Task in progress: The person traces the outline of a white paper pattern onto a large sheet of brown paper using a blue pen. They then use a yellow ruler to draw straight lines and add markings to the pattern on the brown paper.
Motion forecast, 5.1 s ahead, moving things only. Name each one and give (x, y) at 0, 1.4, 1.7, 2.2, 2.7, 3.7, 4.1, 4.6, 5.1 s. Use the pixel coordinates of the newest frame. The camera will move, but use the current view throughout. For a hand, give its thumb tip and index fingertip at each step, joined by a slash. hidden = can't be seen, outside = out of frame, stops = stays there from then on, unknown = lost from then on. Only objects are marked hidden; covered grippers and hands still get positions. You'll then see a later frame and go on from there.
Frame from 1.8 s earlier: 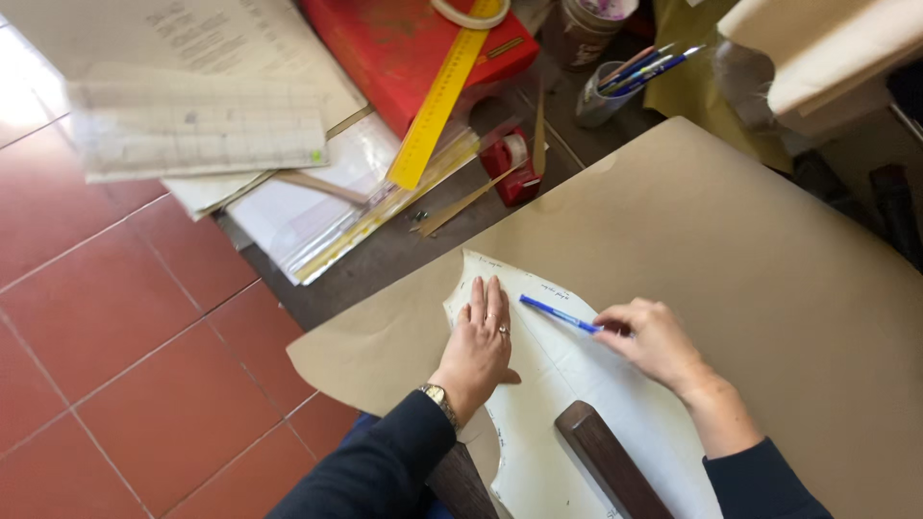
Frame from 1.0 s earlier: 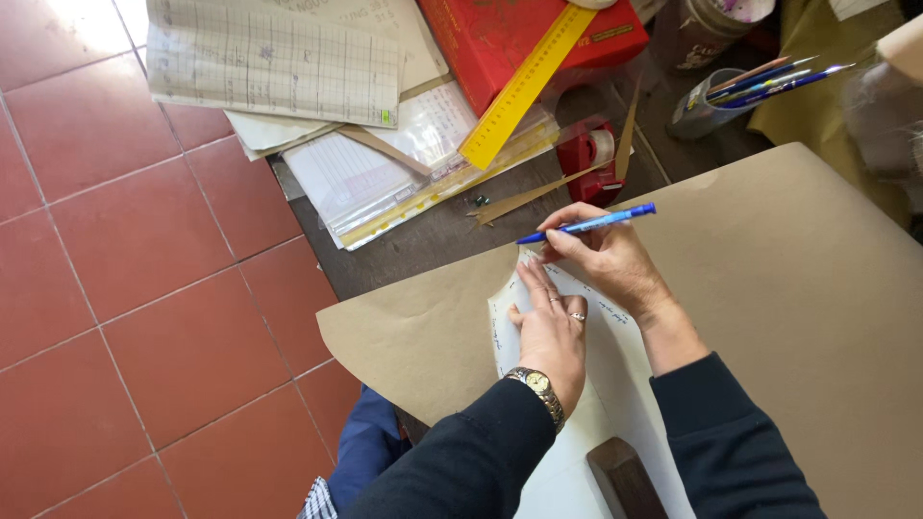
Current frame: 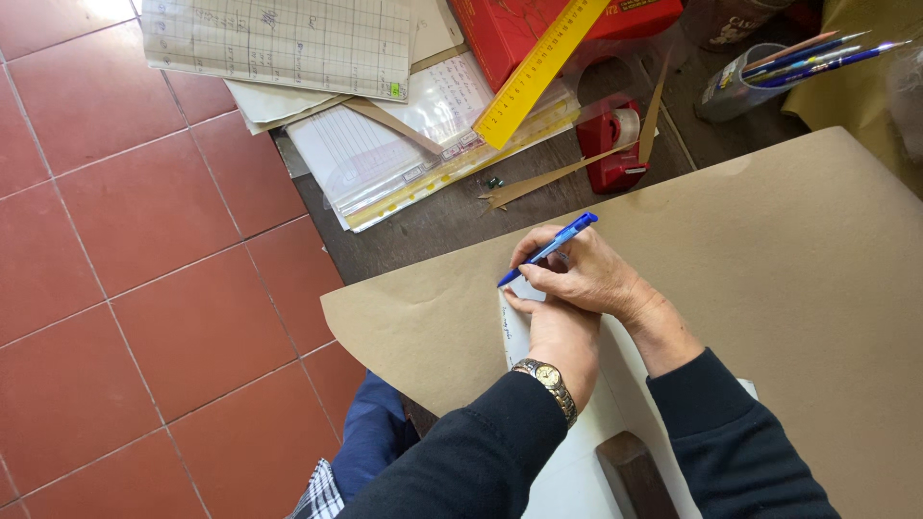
blue pen: (548, 249) (566, 215) (555, 231) (567, 204) (570, 197) (600, 217) (597, 215) (599, 217) (637, 242)
left hand: (572, 325)/(572, 307) (565, 326)/(578, 303) (569, 325)/(586, 298) (565, 318)/(577, 299) (572, 308)/(584, 293) (563, 328)/(550, 267) (561, 326)/(549, 265) (565, 337)/(557, 263) (569, 342)/(567, 271)
right hand: (520, 270)/(511, 265) (541, 244)/(536, 234) (531, 259)/(525, 249) (541, 234)/(537, 223) (544, 223)/(536, 216) (564, 223)/(557, 218) (563, 223)/(555, 219) (567, 226)/(559, 221) (606, 246)/(597, 241)

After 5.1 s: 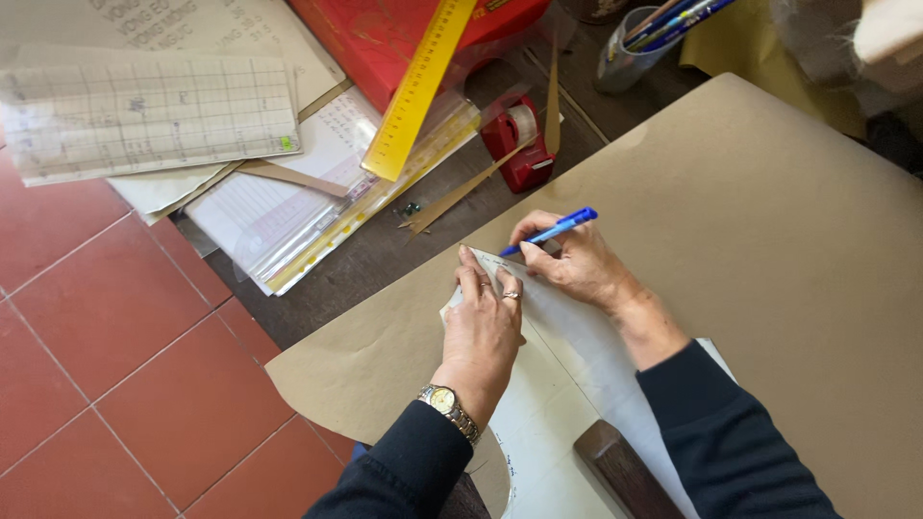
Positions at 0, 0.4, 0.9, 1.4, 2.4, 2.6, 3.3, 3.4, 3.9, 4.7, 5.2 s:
blue pen: (549, 232) (613, 258) (663, 287) (692, 313) (726, 330) (740, 327) (761, 325) (758, 326) (759, 325) (770, 345) (777, 359)
left hand: (518, 342)/(499, 273) (521, 343)/(501, 279) (517, 321)/(560, 297) (544, 347)/(553, 324) (615, 369)/(634, 344) (634, 365)/(666, 347) (646, 355)/(685, 342) (660, 368)/(680, 354) (650, 400)/(681, 371) (642, 398)/(697, 383) (654, 412)/(717, 403)
right hand: (522, 243)/(512, 240) (582, 270)/(573, 266) (632, 296)/(624, 291) (659, 319)/(652, 313) (698, 340)/(694, 334) (710, 335)/(704, 328) (730, 333)/(722, 326) (727, 334)/(720, 326) (730, 330)/(725, 324) (735, 338)/(728, 333) (743, 355)/(737, 350)

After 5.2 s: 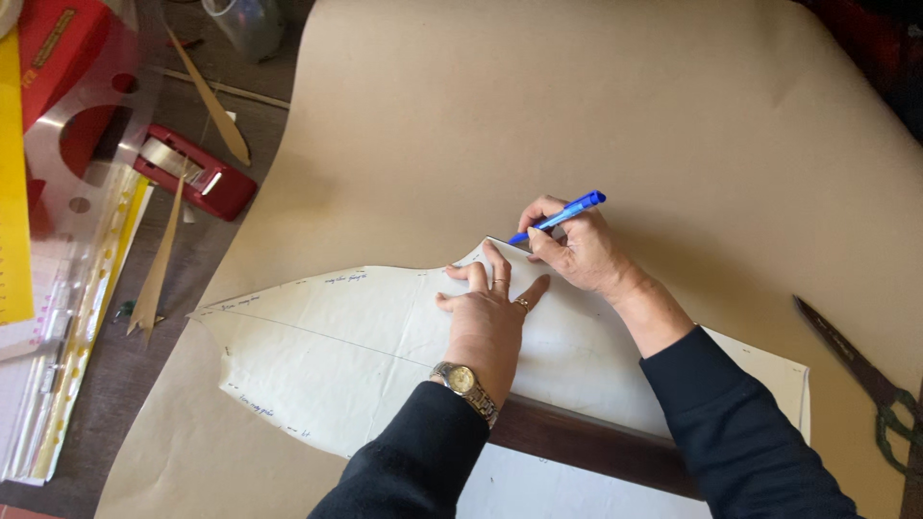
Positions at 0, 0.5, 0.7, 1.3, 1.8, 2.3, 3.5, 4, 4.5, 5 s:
blue pen: (557, 218) (681, 272) (704, 287) (698, 284) (804, 330) (837, 347) (885, 364) (885, 369) (901, 414) (895, 415)
left hand: (485, 336)/(541, 287) (494, 322)/(543, 282) (497, 325)/(548, 283) (645, 386)/(655, 331) (652, 352)/(693, 334) (644, 361)/(704, 340) (766, 409)/(800, 385) (747, 417)/(776, 391) (734, 416)/(767, 393) (731, 424)/(777, 391)
right hand: (530, 233)/(522, 232) (649, 282)/(639, 278) (671, 295)/(661, 290) (670, 296)/(663, 290) (768, 337)/(760, 329) (799, 353)/(788, 343) (851, 370)/(844, 364) (855, 374)/(846, 365) (872, 399)/(860, 386) (874, 399)/(859, 384)

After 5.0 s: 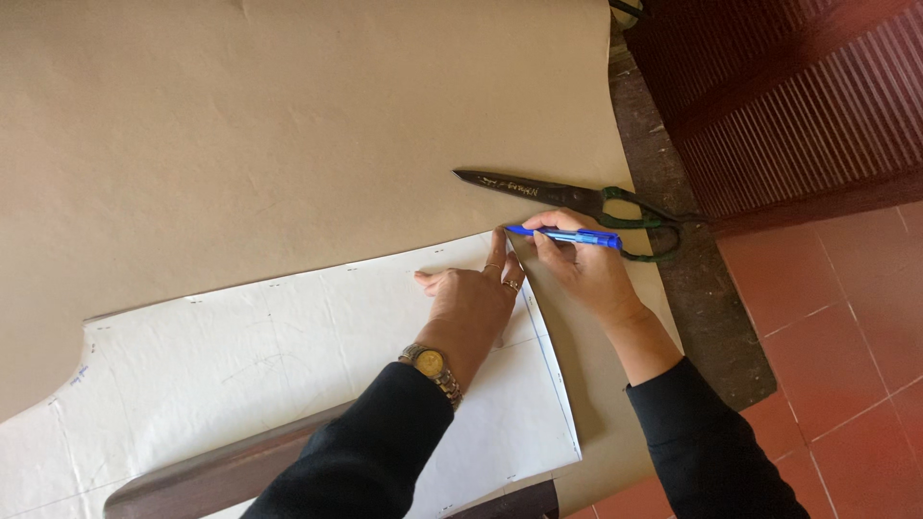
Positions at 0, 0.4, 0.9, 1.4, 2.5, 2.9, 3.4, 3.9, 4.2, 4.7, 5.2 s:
blue pen: (564, 235) (569, 241) (589, 287) (606, 344) (629, 414) (641, 459) (649, 489) (698, 518) outside outside outside
left hand: (479, 319)/(510, 260) (485, 333)/(506, 265) (491, 347)/(513, 292) (489, 344)/(518, 305) (497, 410)/(553, 409) (512, 417)/(575, 430) (507, 428)/(577, 435) (548, 416)/(596, 414) (440, 453)/(482, 447) outside outside
right hand: (539, 232)/(528, 224) (544, 244)/(533, 235) (559, 290)/(549, 274) (575, 340)/(566, 333) (599, 402)/(588, 391) (608, 446)/(600, 433) (621, 482)/(609, 469) (655, 499)/(641, 483) outside/(571, 514) outside outside

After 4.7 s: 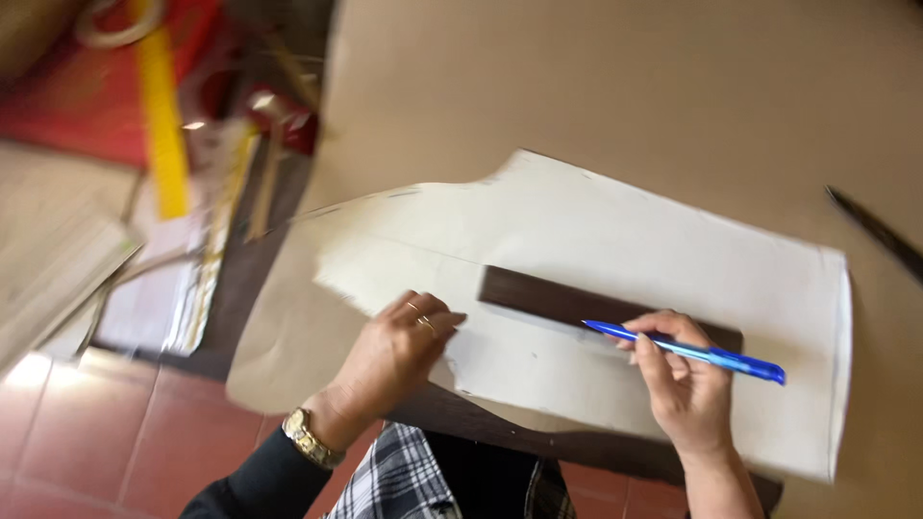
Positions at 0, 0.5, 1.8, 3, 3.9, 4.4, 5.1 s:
blue pen: (685, 350) (464, 246) (339, 274) (408, 315) (479, 353) (452, 347) (464, 357)
left hand: (451, 328)/(463, 320) (367, 309)/(383, 300) (344, 279)/(364, 261) (349, 278)/(393, 304) (421, 311)/(443, 329) (439, 328)/(469, 332) (437, 333)/(471, 338)
right hand: (640, 339)/(631, 330) (424, 253)/(423, 249) (312, 274)/(315, 271) (381, 313)/(382, 312) (450, 348)/(451, 343) (428, 339)/(424, 333) (441, 346)/(436, 341)

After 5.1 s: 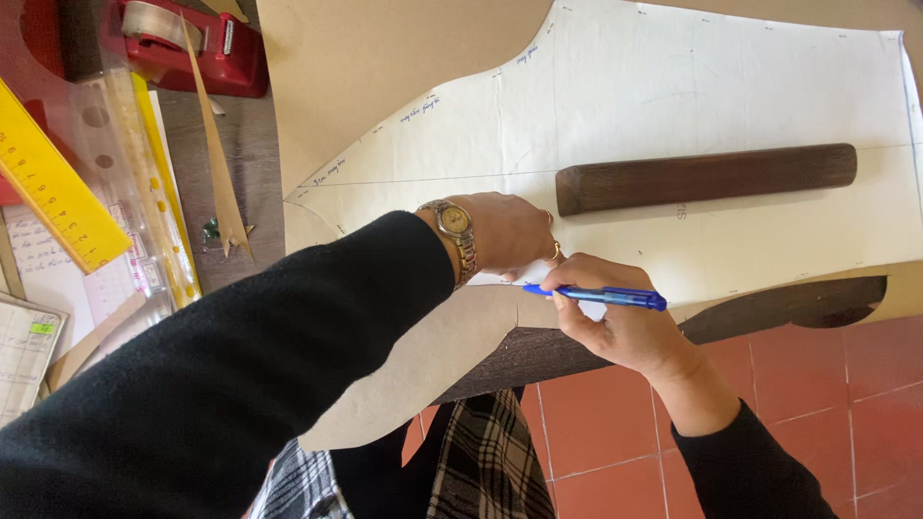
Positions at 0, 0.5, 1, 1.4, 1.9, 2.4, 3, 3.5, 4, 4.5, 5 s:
blue pen: (594, 294) (639, 320) (624, 313) (643, 333) (646, 334) (666, 350) (660, 350) (681, 346) (661, 348) (698, 347) (701, 343)
left hand: (508, 277)/(546, 266) (515, 272)/(570, 279) (532, 263)/(574, 291) (530, 272)/(574, 292) (561, 291)/(574, 294) (582, 317)/(591, 295) (583, 314)/(610, 291) (576, 307)/(642, 283) (572, 301)/(640, 286) (594, 284)/(646, 285) (637, 272)/(679, 289)
right hand: (557, 292)/(545, 288) (603, 320)/(591, 315) (587, 304)/(570, 301) (607, 330)/(595, 321) (610, 334)/(596, 327) (621, 340)/(609, 332) (620, 339)/(609, 330) (638, 337)/(628, 325) (620, 334)/(611, 327) (652, 332)/(645, 323) (660, 331)/(652, 323)

